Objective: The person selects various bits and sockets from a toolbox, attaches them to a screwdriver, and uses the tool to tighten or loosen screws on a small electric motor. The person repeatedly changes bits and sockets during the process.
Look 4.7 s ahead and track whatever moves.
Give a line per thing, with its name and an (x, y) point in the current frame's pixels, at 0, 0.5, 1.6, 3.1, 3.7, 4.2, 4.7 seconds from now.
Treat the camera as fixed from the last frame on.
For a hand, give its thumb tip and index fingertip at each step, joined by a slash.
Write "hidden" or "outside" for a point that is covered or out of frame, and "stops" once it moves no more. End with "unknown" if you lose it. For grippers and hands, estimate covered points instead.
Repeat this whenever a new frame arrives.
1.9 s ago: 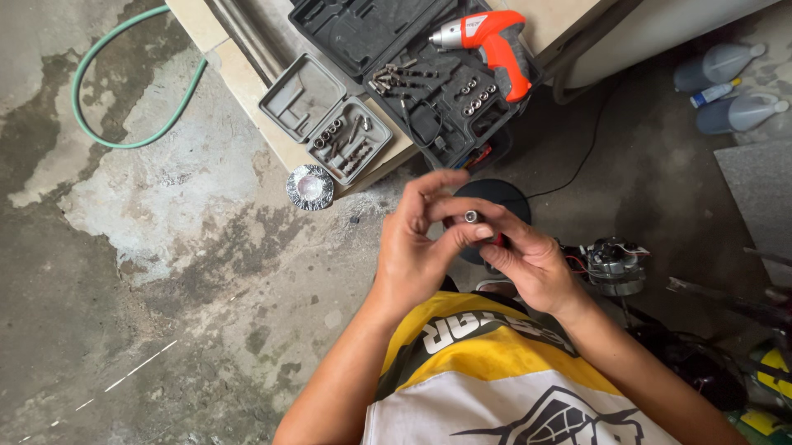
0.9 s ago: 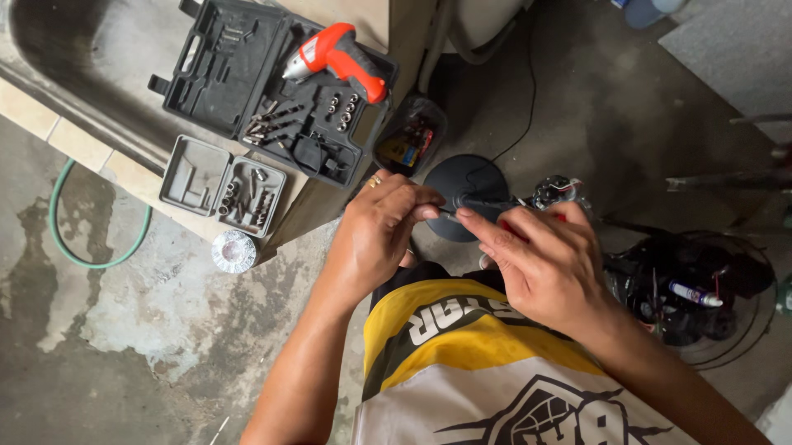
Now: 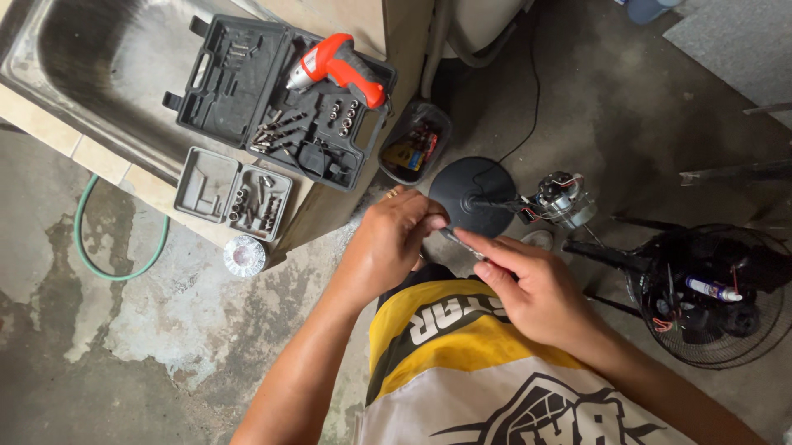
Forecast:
red and black stubby screwdriver: (480, 255) (592, 284) (617, 217) (600, 200) (610, 203) (604, 201) (603, 210)
silver metal socket: (445, 231) hidden (597, 211) (569, 191) (579, 189) (578, 188) hidden
small metal screwdriver bit: hidden (564, 238) (605, 201) (592, 168) (608, 175) (600, 174) (596, 175)
metal bit holder extension: (463, 244) (572, 252) (609, 206) (594, 180) (609, 184) (602, 183) (597, 186)
left hand: (443, 221)/(440, 215) (558, 229)/(561, 222) (594, 210)/(586, 209) (558, 217)/(562, 209) (562, 228)/(565, 221) (563, 232)/(567, 222) (583, 201)/(605, 178)
right hand: (480, 267)/(463, 232) (575, 298)/(575, 245) (597, 217)/(608, 212) (577, 199)/(577, 198) (588, 196)/(588, 196) (586, 194)/(590, 195) (588, 211)/(590, 200)

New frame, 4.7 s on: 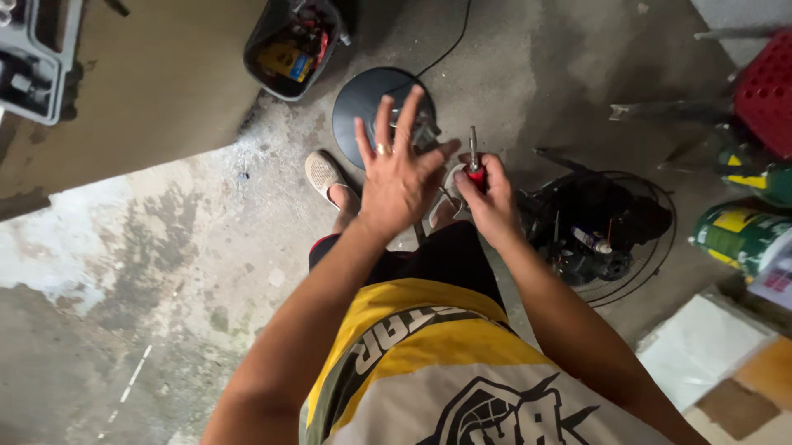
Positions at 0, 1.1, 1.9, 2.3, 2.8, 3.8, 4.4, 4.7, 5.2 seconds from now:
red and black stubby screwdriver: (476, 176) hidden hidden (464, 203) (467, 190) (484, 194) (500, 183) (494, 176) (484, 188)
silver metal socket: hidden (443, 155) (440, 152) (434, 153) (436, 153) (443, 147) (434, 135) (444, 147) hidden
small metal screwdriver bit: (473, 131) hidden hidden hidden hidden (458, 172) (465, 149) (457, 142) hidden
metal bit holder extension: (473, 146) hidden hidden (447, 172) (450, 170) (466, 181) (476, 162) (469, 155) (470, 174)
left hand: (439, 169)/(459, 143) (422, 169)/(438, 138) (423, 172)/(439, 140) (420, 173)/(436, 143) (422, 175)/(438, 144) (445, 166)/(445, 151) (419, 135)/(428, 125) (432, 149)/(443, 140) (390, 116)/(401, 110)
right hand: (458, 177)/(464, 162) (460, 202)/(461, 166) (453, 199)/(453, 160) (463, 188)/(445, 163) (463, 188)/(448, 163) (478, 203)/(466, 168) (494, 195)/(479, 153) (492, 189)/(473, 150) (482, 199)/(464, 166)

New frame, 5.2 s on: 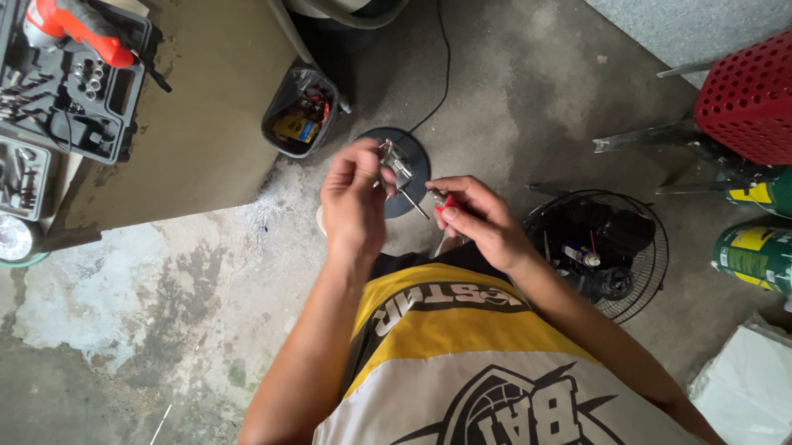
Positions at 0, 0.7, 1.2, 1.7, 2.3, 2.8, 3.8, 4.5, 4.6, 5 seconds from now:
red and black stubby screwdriver: (448, 204) (462, 203) (467, 202) (474, 218) (456, 205) (451, 215) (451, 209) (484, 189) (492, 180) (492, 208)
silver metal socket: hidden hidden (420, 184) (433, 198) (428, 181) (420, 180) (423, 187) (441, 164) stops
metal bit holder extension: (436, 193) hidden hidden hidden (439, 191) (433, 193) (435, 197) (470, 175) (480, 165) (480, 183)
left hand: (365, 151)/(374, 146) (434, 199)/(424, 175) (411, 186)/(411, 175) (430, 200)/(431, 193) (396, 190)/(406, 164) (410, 189)/(416, 164) (410, 188)/(421, 165) (397, 310)/(404, 287) (393, 309)/(401, 288) (414, 251)/(422, 240)
right hand: (447, 213)/(430, 188) (454, 216)/(441, 189) (460, 214)/(447, 186) (462, 224)/(450, 192) (449, 209)/(441, 187) (448, 202)/(433, 187) (445, 211)/(435, 193) (485, 198)/(478, 174) (494, 191)/(487, 165) (494, 227)/(486, 185)

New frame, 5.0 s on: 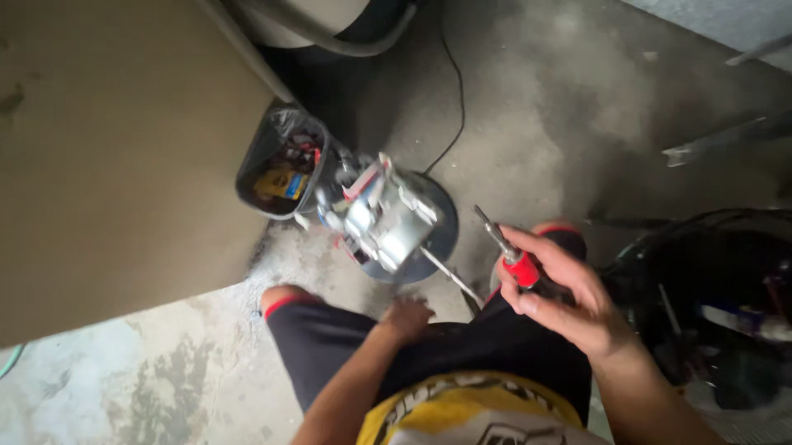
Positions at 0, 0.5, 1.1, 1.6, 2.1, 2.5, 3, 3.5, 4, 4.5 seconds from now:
red and black stubby screwdriver: (522, 268) (483, 302) (459, 323) (432, 360) (473, 325) (467, 370) (432, 398) (508, 297) (466, 269) (480, 274)
silver metal socket: (427, 213) hidden hidden (349, 307) (348, 337) (347, 370) (347, 370) (347, 370) hidden hidden
small metal screwdriver bit: (479, 211) (405, 245) (385, 257) (396, 262) (407, 267) (389, 305) (361, 365) (441, 302) (398, 281) (416, 282)
metal bit holder extension: (494, 231) (430, 261) (411, 278) (383, 299) (428, 284) (403, 352) (328, 349) (223, 362) (349, 307) (352, 322)
left hand: (429, 326)/(439, 309) (410, 337)/(369, 229) (381, 290)/(374, 257) (370, 290)/(364, 265) (383, 306)/(376, 265) (372, 407)/(349, 338) (313, 354)/(332, 332) (225, 361)/(235, 348) (352, 311)/(354, 294) (361, 324)/(352, 314)
right hand: (532, 303)/(505, 232) (505, 308)/(447, 262) (452, 343)/(430, 281) (443, 364)/(394, 308) (469, 342)/(444, 284) (479, 398)/(445, 324) (420, 429)/(395, 356) (447, 315)/(462, 310) (404, 292)/(422, 288) (421, 298)/(437, 289)

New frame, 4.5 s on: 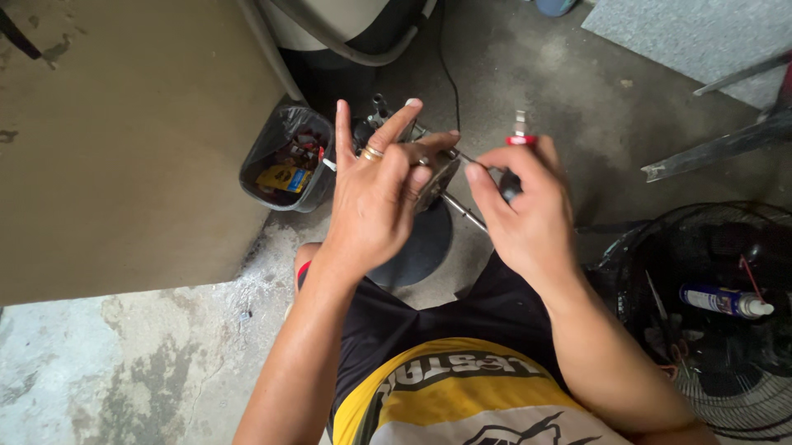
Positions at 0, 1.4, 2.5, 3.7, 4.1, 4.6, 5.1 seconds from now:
red and black stubby screwdriver: (520, 145) (577, 156) hidden outside outside outside (550, 69)
silver metal socket: hidden hidden hidden outside outside outside (418, 148)
small metal screwdriver bit: (465, 157) hidden hidden hidden outside outside (456, 145)
left hand: (431, 160)/(423, 155) (488, 111)/(480, 115) (456, 68)/(451, 65) outside outside outside (406, 147)/(431, 124)
right hand: (468, 172)/(482, 162) (555, 151)/(564, 155) (558, 49)/(565, 37) (602, 17)/(621, 7) outside (636, 2)/outside (474, 155)/(490, 119)

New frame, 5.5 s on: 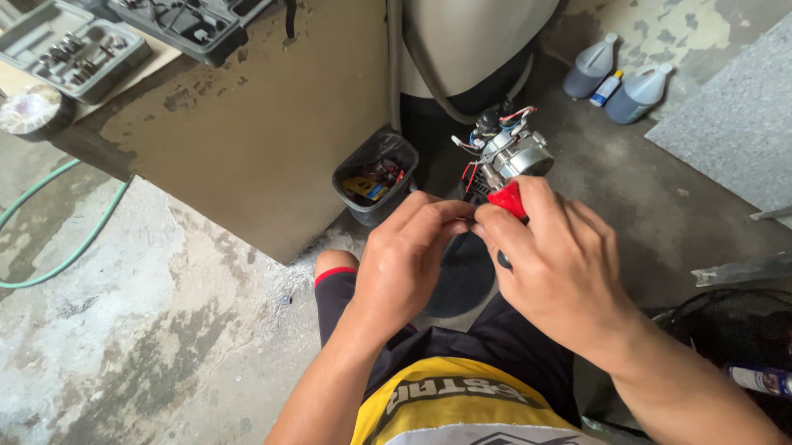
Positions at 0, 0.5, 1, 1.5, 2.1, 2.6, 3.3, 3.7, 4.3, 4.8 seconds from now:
red and black stubby screwdriver: (507, 201) (473, 182) (372, 57) (315, 54) (309, 58) (303, 61) (315, 70) (303, 62) (303, 73) (296, 29)
silver metal socket: (453, 206) (423, 210) hidden hidden (282, 104) (283, 115) (290, 116) (285, 111) (281, 116) (190, 115)
small metal screwdriver bit: (468, 207) (429, 207) (336, 89) (293, 84) (285, 88) (278, 87) (290, 95) (280, 87) (281, 102) (274, 59)
left hand: (459, 224)/(466, 209) (416, 211)/(424, 200) (332, 102)/(329, 94) (275, 78)/(267, 67) (285, 99)/(288, 102) (285, 109)/(291, 115) (294, 111)/(298, 114) (287, 106)/(293, 111) (277, 112)/(286, 115) (196, 121)/(198, 119)
right hand: (483, 232)/(488, 216) (437, 206)/(442, 196) (344, 88)/(345, 72) (296, 83)/(299, 79) (289, 86)/(293, 81) (281, 89)/(286, 78) (292, 93)/(297, 94) (282, 87)/(286, 83) (284, 101)/(287, 96) (282, 61)/(282, 51)

